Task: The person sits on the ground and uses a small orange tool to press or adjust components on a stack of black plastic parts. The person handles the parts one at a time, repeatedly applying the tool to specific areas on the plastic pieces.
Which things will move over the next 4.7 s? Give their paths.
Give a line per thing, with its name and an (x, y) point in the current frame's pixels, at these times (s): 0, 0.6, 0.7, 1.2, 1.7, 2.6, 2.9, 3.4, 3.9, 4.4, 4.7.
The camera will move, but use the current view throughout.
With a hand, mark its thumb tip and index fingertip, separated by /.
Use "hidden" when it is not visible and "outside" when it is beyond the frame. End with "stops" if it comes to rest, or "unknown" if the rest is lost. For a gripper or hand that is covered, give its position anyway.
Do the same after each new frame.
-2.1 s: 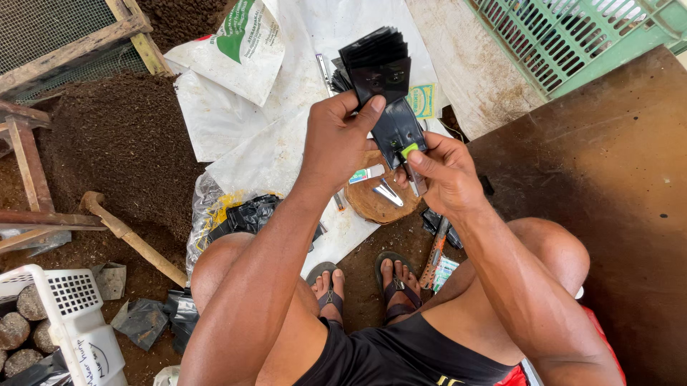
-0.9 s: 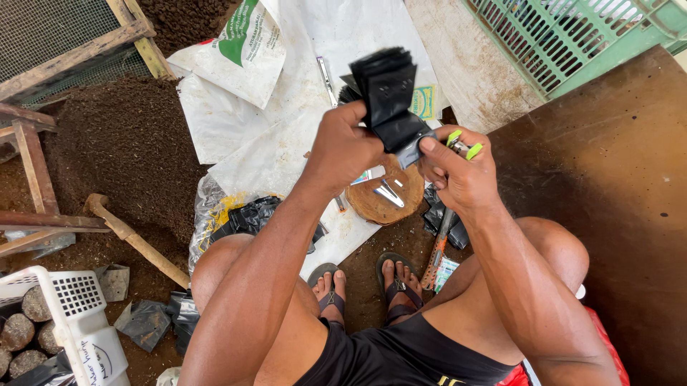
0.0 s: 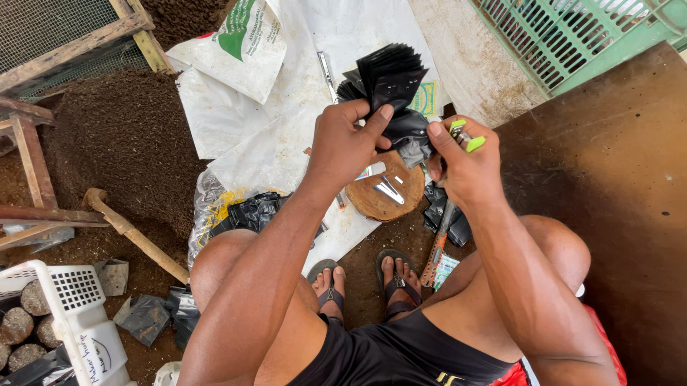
stack of black plastic bags: (391, 96) (351, 67) (350, 68) (370, 79) (382, 90) (384, 93) (381, 94) (379, 91) (379, 90) (394, 104) (389, 103)
green-tipped metal stapler: (464, 139) (409, 171) (405, 172) (406, 172) (409, 173) (407, 173) (409, 172) (422, 163) (442, 149) (480, 139) (455, 148)
left hand: (389, 110)/(391, 120) (351, 79)/(360, 85) (352, 79)/(360, 84) (368, 90)/(377, 88) (380, 100)/(388, 103) (382, 104)/(390, 102) (380, 103)/(387, 104) (378, 101)/(385, 103) (378, 100)/(387, 101) (394, 117)/(399, 123) (389, 109)/(395, 124)
right hand: (431, 129)/(431, 137) (416, 161)/(389, 140) (409, 166)/(388, 142) (410, 161)/(395, 149) (413, 161)/(396, 147) (407, 162)/(398, 150) (411, 160)/(399, 148) (427, 149)/(415, 139) (424, 155)/(419, 146) (438, 133)/(440, 118) (416, 144)/(425, 149)

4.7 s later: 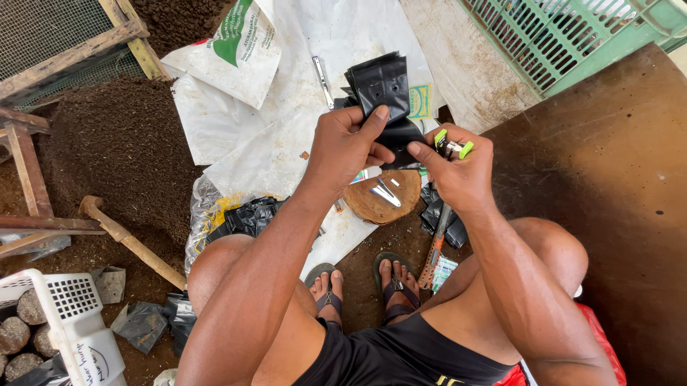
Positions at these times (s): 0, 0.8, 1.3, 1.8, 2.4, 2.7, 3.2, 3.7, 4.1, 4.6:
stack of black plastic bags: (384, 105) (364, 87) (357, 81) (381, 93) (383, 94) (385, 95) (374, 93) (376, 97) (381, 99) (389, 108)
green-tipped metal stapler: (451, 148) (432, 155) (396, 175) (409, 171) (407, 170) (405, 168) (419, 163) (414, 164) (442, 150) (476, 138)
left hand: (384, 111)/(391, 126) (366, 93)/(374, 99) (359, 90)/(368, 97) (382, 101)/(389, 102) (384, 100)/(390, 104) (387, 102)/(392, 108) (373, 101)/(380, 102) (378, 104)/(383, 110) (380, 107)/(386, 111) (392, 117)/(395, 125)
right hand: (412, 145)/(421, 150) (403, 157)/(404, 156) (399, 166)/(391, 156) (411, 158)/(394, 149) (407, 156)/(395, 152) (403, 157)/(396, 152) (424, 147)/(412, 140) (413, 150)/(408, 147) (411, 151)/(417, 150) (432, 134)/(435, 123)

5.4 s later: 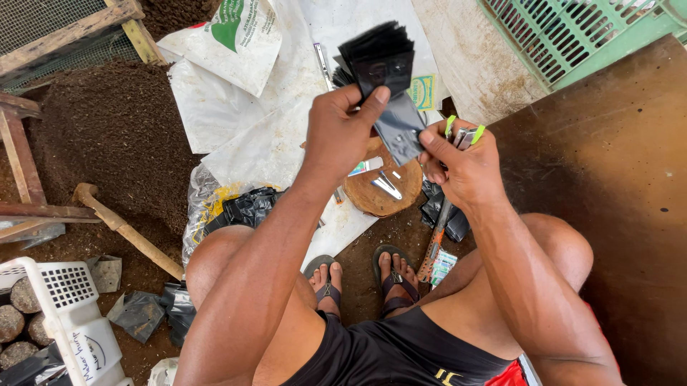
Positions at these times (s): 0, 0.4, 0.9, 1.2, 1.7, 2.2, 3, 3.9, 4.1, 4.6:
stack of black plastic bags: (384, 86) (355, 61) (376, 71) (389, 77) (391, 80) (381, 81) (387, 89) (391, 90) (380, 82) (364, 68)
green-tipped metal stapler: (462, 137) (406, 158) (411, 166) (413, 164) (409, 162) (424, 154) (457, 142) (467, 133) (450, 138) (401, 164)
left hand: (386, 91)/(392, 95) (358, 66)/(367, 76) (379, 81)/(386, 87) (390, 87)/(396, 90) (395, 89)/(399, 94) (383, 90)/(389, 93) (385, 109)/(395, 101) (395, 102)/(391, 112) (383, 93)/(386, 97) (370, 78)/(377, 83)
right hand: (426, 136)/(426, 139) (421, 148)/(392, 140) (416, 152)/(396, 145) (416, 150)/(397, 143) (410, 150)/(399, 142) (430, 137)/(416, 134) (419, 142)/(423, 145) (431, 126)/(433, 138) (421, 134)/(420, 141) (409, 154)/(391, 146)

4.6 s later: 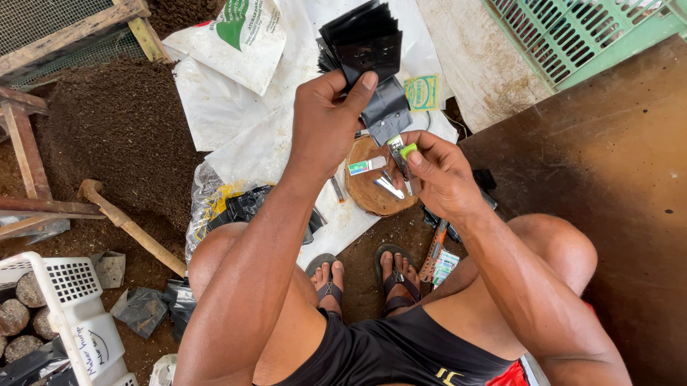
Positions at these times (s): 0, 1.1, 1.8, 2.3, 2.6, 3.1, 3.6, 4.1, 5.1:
stack of black plastic bags: (368, 66) (392, 79) (396, 84) (385, 80) (387, 80) (383, 80) (398, 93) (394, 94) (363, 62)
green-tipped metal stapler: (405, 163) (413, 159) (413, 156) (428, 149) (425, 148) (459, 134) (484, 133) (464, 134) (410, 154)
left hand: (374, 76)/(381, 81) (394, 90)/(399, 90) (398, 97)/(404, 95) (388, 89)/(394, 87) (391, 91)/(396, 88) (386, 89)/(393, 89) (394, 139)/(403, 111) (394, 97)/(399, 115) (364, 67)/(373, 70)
right hand: (413, 153)/(394, 145) (418, 146)/(402, 135) (415, 142)/(406, 134) (435, 131)/(420, 126) (429, 133)/(419, 130) (433, 137)/(427, 125) (445, 134)/(441, 128) (421, 131)/(430, 134) (421, 146)/(395, 141)

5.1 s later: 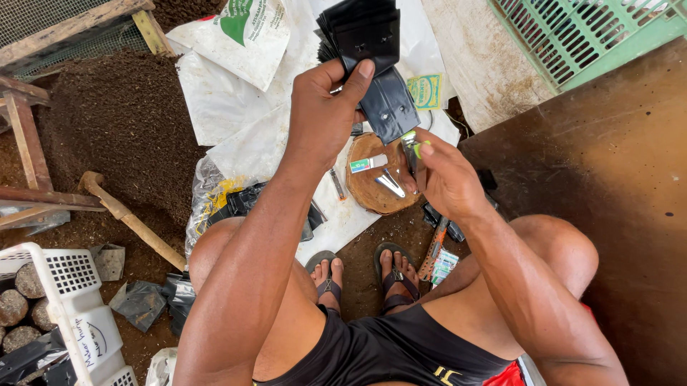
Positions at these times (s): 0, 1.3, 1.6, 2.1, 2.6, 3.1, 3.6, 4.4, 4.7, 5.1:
stack of black plastic bags: (369, 60) (398, 79) (398, 79) (388, 70) (395, 73) (397, 76) (390, 73) (377, 74) (376, 73) (372, 70)
green-tipped metal stapler: (414, 153) (417, 161) (416, 161) (416, 157) (422, 154) (420, 158) (439, 151) (439, 154) (422, 165) (420, 159)
left hand: (370, 65)/(378, 69) (398, 90)/(404, 90) (399, 91)/(404, 89) (391, 82)/(397, 86) (397, 88)/(402, 83) (400, 89)/(406, 86) (392, 83)/(398, 88) (375, 103)/(381, 90) (381, 79)/(384, 85) (379, 78)/(384, 83)
right hand: (425, 145)/(399, 140) (421, 145)/(405, 139) (420, 146)/(404, 139) (425, 145)/(407, 131) (428, 140)/(413, 129) (428, 141)/(409, 135) (436, 140)/(413, 129) (431, 152)/(419, 150) (434, 158)/(406, 148) (428, 145)/(414, 138)

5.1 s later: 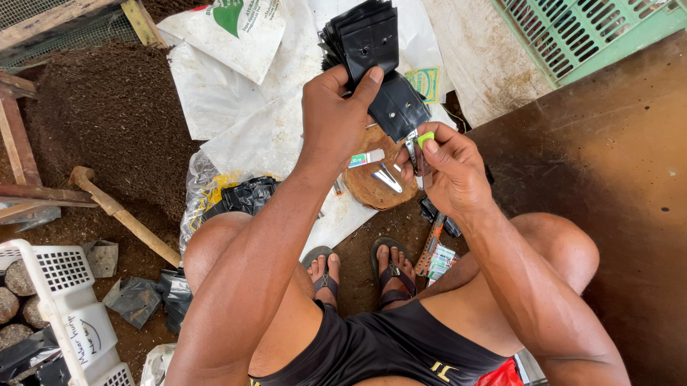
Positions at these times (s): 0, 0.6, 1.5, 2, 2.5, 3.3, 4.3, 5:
stack of black plastic bags: (371, 64) (386, 75) (395, 82) (397, 82) (397, 84) (397, 86) (400, 94) (380, 69)
green-tipped metal stapler: (420, 155) (421, 156) (421, 159) (418, 161) (421, 161) (432, 151) (477, 131) (455, 138)
left hand: (379, 72)/(383, 77) (392, 86)/(390, 96) (400, 95)/(387, 113) (400, 97)/(390, 113) (398, 98)/(392, 110) (399, 97)/(393, 108) (402, 96)/(409, 112) (379, 77)/(387, 83)
right hand: (427, 141)/(413, 134) (426, 139)/(411, 134) (425, 143)/(415, 140) (420, 148)/(413, 140) (423, 147)/(412, 139) (435, 134)/(428, 134) (428, 143)/(444, 127) (437, 139)/(429, 139)

